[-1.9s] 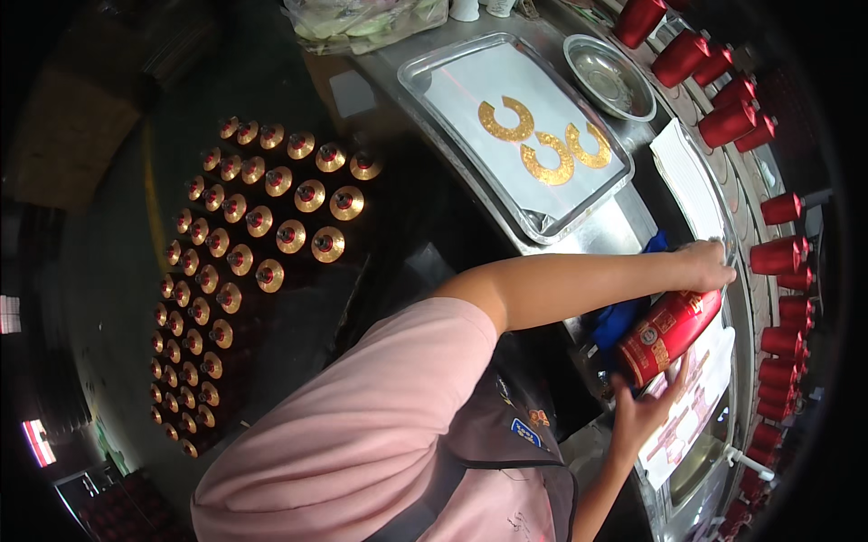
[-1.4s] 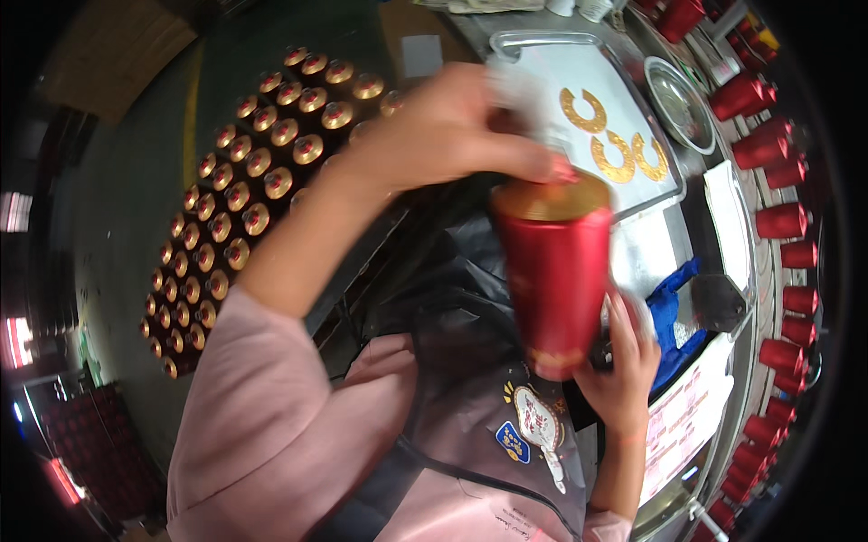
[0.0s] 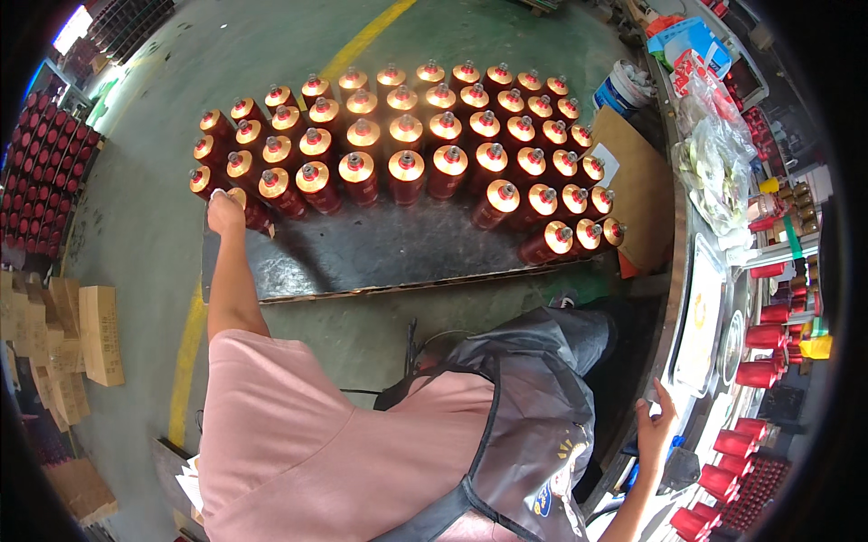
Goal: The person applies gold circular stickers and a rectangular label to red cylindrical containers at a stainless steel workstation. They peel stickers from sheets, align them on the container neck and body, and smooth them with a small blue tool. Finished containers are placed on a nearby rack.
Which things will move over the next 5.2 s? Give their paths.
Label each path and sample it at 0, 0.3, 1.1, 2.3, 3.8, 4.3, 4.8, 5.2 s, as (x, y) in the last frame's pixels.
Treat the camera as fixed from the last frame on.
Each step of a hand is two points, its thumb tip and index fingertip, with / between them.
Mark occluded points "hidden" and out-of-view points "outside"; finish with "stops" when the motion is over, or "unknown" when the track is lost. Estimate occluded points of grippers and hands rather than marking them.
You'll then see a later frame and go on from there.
red metallic bottle: hidden hidden (767, 378) (735, 352) (727, 368) (718, 369) (712, 365) (712, 365)
gold C-shaped sticker: (693, 364) (693, 364) (693, 364) (693, 364) (693, 364) (693, 364) (673, 315) (671, 266)
small blue scraper: hidden hidden (593, 506) (604, 480) hidden hidden hidden hidden
left hand: (230, 196)/(224, 197) (231, 191)/(225, 194) (683, 370)/(687, 365) (753, 342)/(752, 330) (728, 375)/(727, 358) (713, 367)/(724, 337) (680, 304)/(690, 289) (679, 254)/(684, 231)
right hand: (643, 407)/(656, 381) (645, 410)/(661, 385) (606, 516)/(612, 502) (607, 483)/(608, 486) (699, 370)/(712, 368) (693, 384)/(710, 383) (693, 415)/(699, 415) (675, 428)/(685, 426)

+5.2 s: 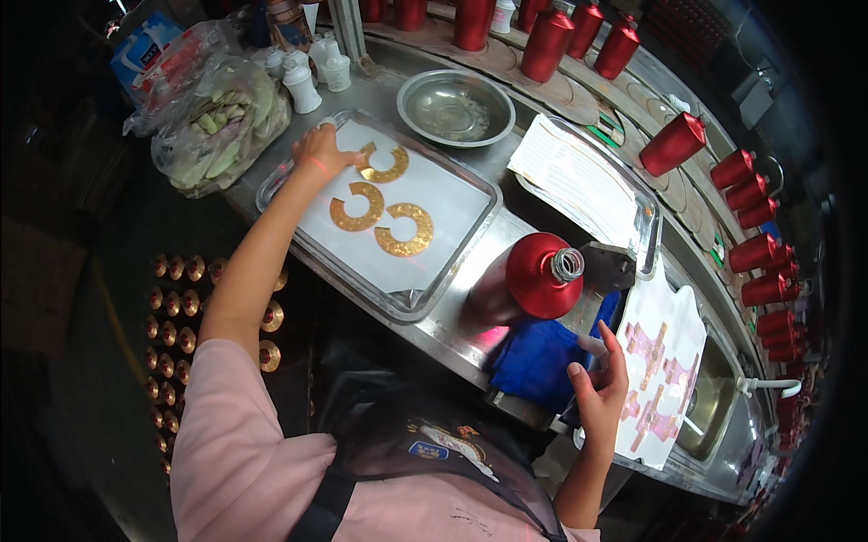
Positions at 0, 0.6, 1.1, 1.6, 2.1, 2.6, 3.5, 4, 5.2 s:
gold C-shaped sticker: (385, 164) (361, 151) (340, 142) (361, 189) (472, 360) (538, 298) (527, 300) (532, 305) (539, 309)
small blue scraper: hidden hidden hidden hidden (470, 433) (570, 348) (541, 363) (550, 365) (549, 366)
left hand: (362, 160)/(335, 135) (354, 145)/(330, 123) (322, 130)/(320, 125) (341, 165)/(332, 135) (443, 337)/(445, 274) (494, 295)/(487, 247) (505, 296)/(515, 235) (509, 298)/(517, 236) (517, 355)/(510, 263)
right hand: (571, 369)/(601, 324) (564, 361)/(593, 320) (536, 370)/(561, 326) (400, 345)/(402, 312) (487, 378)/(499, 363) (579, 289)/(602, 236) (544, 303)/(588, 242) (556, 300)/(591, 244) (548, 303)/(592, 240)

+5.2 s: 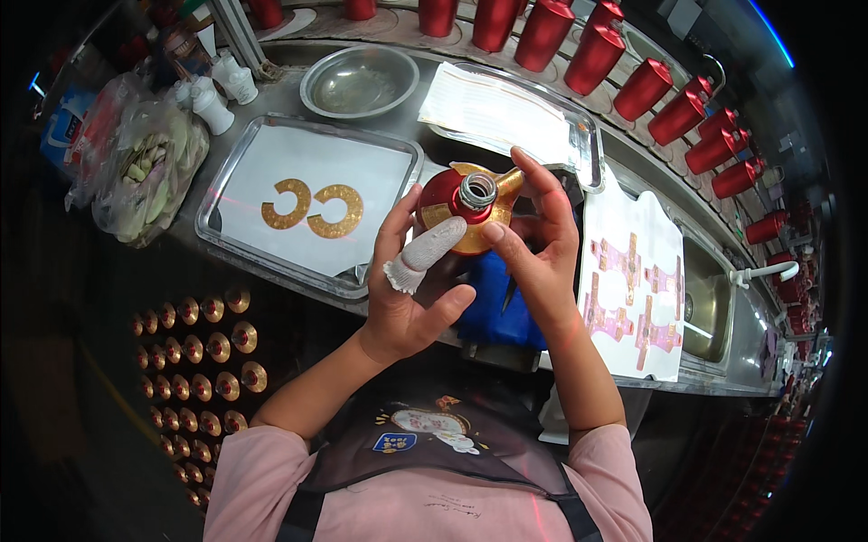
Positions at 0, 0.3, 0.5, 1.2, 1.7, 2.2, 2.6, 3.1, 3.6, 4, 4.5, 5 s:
red metallic bottle: (462, 211) (464, 209) (463, 209) (469, 215) (469, 214) (467, 218) (466, 227) (471, 222) (469, 222) (458, 245) stops
gold C-shaped sticker: (475, 230) (474, 230) (471, 232) (481, 230) (472, 227) (468, 228) (465, 241) (476, 238) (470, 232) (462, 258) stops
small blue scraper: (510, 291) (510, 291) (511, 291) (512, 290) (516, 289) (521, 287) (525, 286) (511, 299) (518, 297) (524, 296) (513, 314) (512, 329)
left hand: (470, 287)/(433, 196) (461, 275)/(419, 191) (457, 271)/(418, 190) (472, 291)/(434, 209) (488, 283)/(495, 228) (493, 265)/(472, 168) (480, 291)/(470, 180) (471, 227)/(469, 171) (491, 234)/(470, 167) (447, 264)/(501, 180) (455, 263)/(470, 195) (455, 262)/(465, 198)
right hand: (486, 226)/(514, 154) (483, 225)/(515, 153) (480, 229)/(514, 154) (497, 218)/(522, 155) (519, 208)/(516, 152) (505, 206)/(526, 138) (510, 212)/(533, 143) (499, 228)/(530, 158) (504, 211)/(528, 144) (514, 231)/(532, 171) (489, 236)/(484, 198) (483, 251)/(483, 202)

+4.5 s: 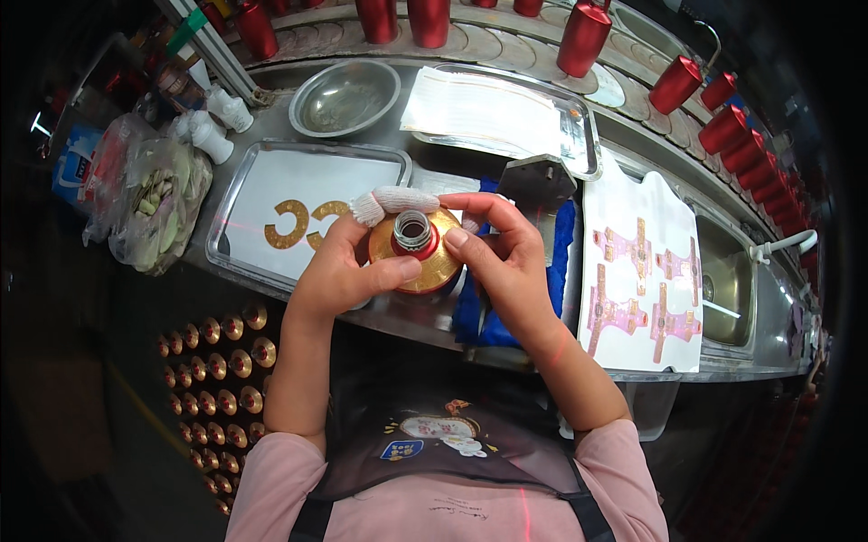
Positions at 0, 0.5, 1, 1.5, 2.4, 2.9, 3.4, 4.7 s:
red metallic bottle: (415, 252) (415, 250) (414, 250) (416, 247) (417, 246) (417, 247) (421, 246) (436, 244)
gold C-shaped sticker: (426, 267) (429, 263) (431, 255) (434, 254) (432, 259) (431, 260) (427, 258) (443, 254)
small blue scraper: (481, 312) (481, 327) (480, 333) (487, 329) (480, 320) (482, 324) (505, 291) (412, 300)
left hand: (416, 267)/(428, 201) (417, 267)/(424, 205) (419, 265)/(422, 202) (423, 269)/(425, 204) (428, 265)/(427, 197) (428, 263)/(427, 195) (432, 286)/(426, 196) (466, 292)/(436, 197)
right hand: (448, 239)/(443, 203) (444, 254)/(443, 207) (439, 263)/(449, 214) (444, 265)/(448, 213) (446, 232)/(444, 204) (449, 238)/(445, 208) (493, 287)/(511, 247) (449, 321)/(417, 315)

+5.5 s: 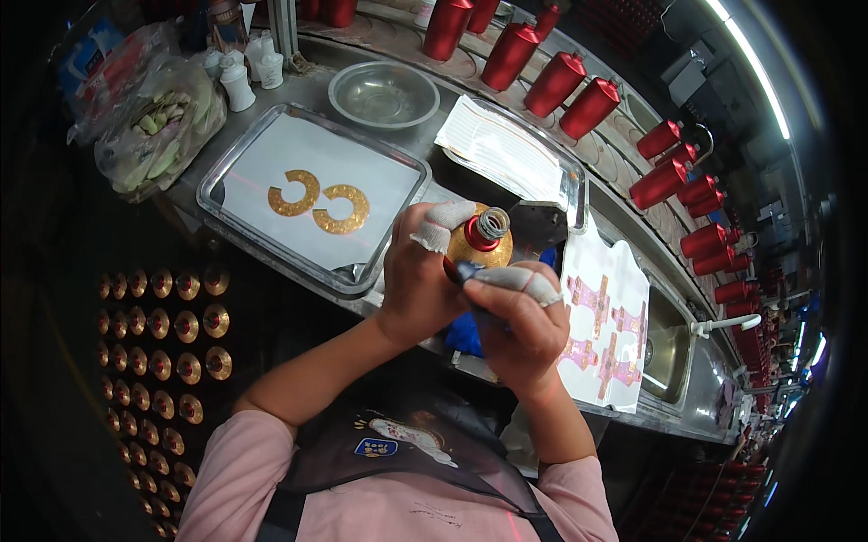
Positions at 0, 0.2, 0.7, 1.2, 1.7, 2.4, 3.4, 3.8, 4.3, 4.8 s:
red metallic bottle: (477, 247) (475, 251) (479, 257) (478, 263) (478, 263) (476, 265) (463, 264) stops
gold C-shaped sticker: (481, 253) (478, 256) (474, 253) (471, 261) (472, 262) (475, 276) (464, 273) stops
small blue scraper: (469, 275) (496, 287) (499, 294) (500, 303) (500, 303) (440, 318) (524, 251) (543, 261) (520, 233) (527, 247)
left hand: (497, 276)/(473, 212) (498, 286)/(469, 213) (486, 289)/(476, 216) (495, 301)/(488, 230) (491, 298)/(478, 224) (492, 307)/(475, 234) (463, 309)/(476, 233) (444, 314)/(452, 211) (459, 304)/(475, 225) (466, 302)/(469, 223)
right hand: (477, 298)/(472, 287) (485, 294)/(497, 285) (480, 294)/(491, 281) (478, 298)/(494, 290) (476, 304)/(491, 292) (450, 332)/(453, 317) (514, 239)/(521, 230) (529, 246)/(537, 235) (511, 223)/(521, 215) (518, 232)/(526, 225)

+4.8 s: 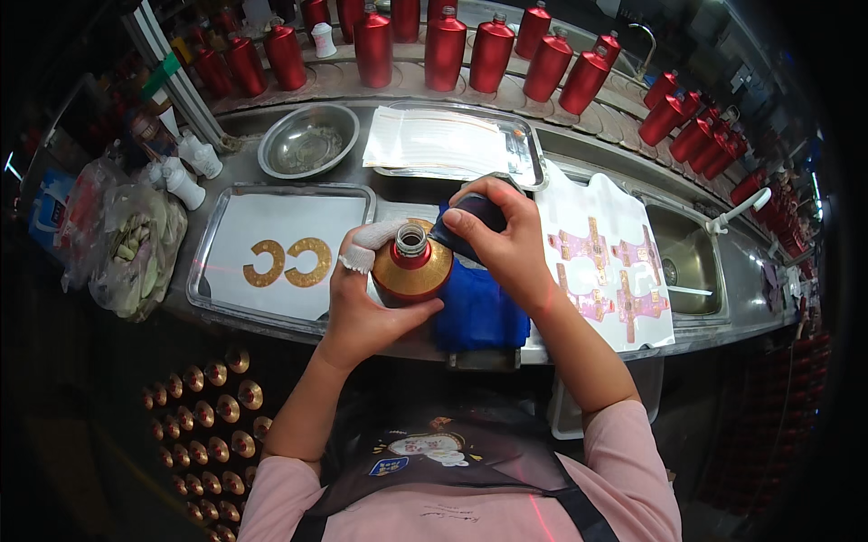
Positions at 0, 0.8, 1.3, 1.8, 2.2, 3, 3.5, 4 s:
red metallic bottle: (412, 264) (421, 268) (392, 265) (367, 254) (362, 253) (425, 277) stops
gold C-shaped sticker: (412, 274) (420, 278) (400, 271) (373, 253) (368, 251) (433, 271) stops
small blue scraper: (465, 226) (417, 201) (448, 240) (447, 302) (469, 279) (476, 304) hidden hidden
left hand: (434, 303)/(400, 229) (427, 320)/(398, 223) (410, 309)/(380, 235) (383, 282)/(342, 241) (382, 276)/(329, 229) (311, 330)/(307, 309) (432, 382)/(453, 297) (457, 423)/(458, 313)
right hand: (447, 216)/(456, 207) (391, 205)/(394, 190) (436, 246)/(438, 226) (438, 309)/(450, 295) (461, 291)/(469, 267) (485, 261)/(471, 273) (482, 395)/(487, 374) (463, 390)/(470, 374)

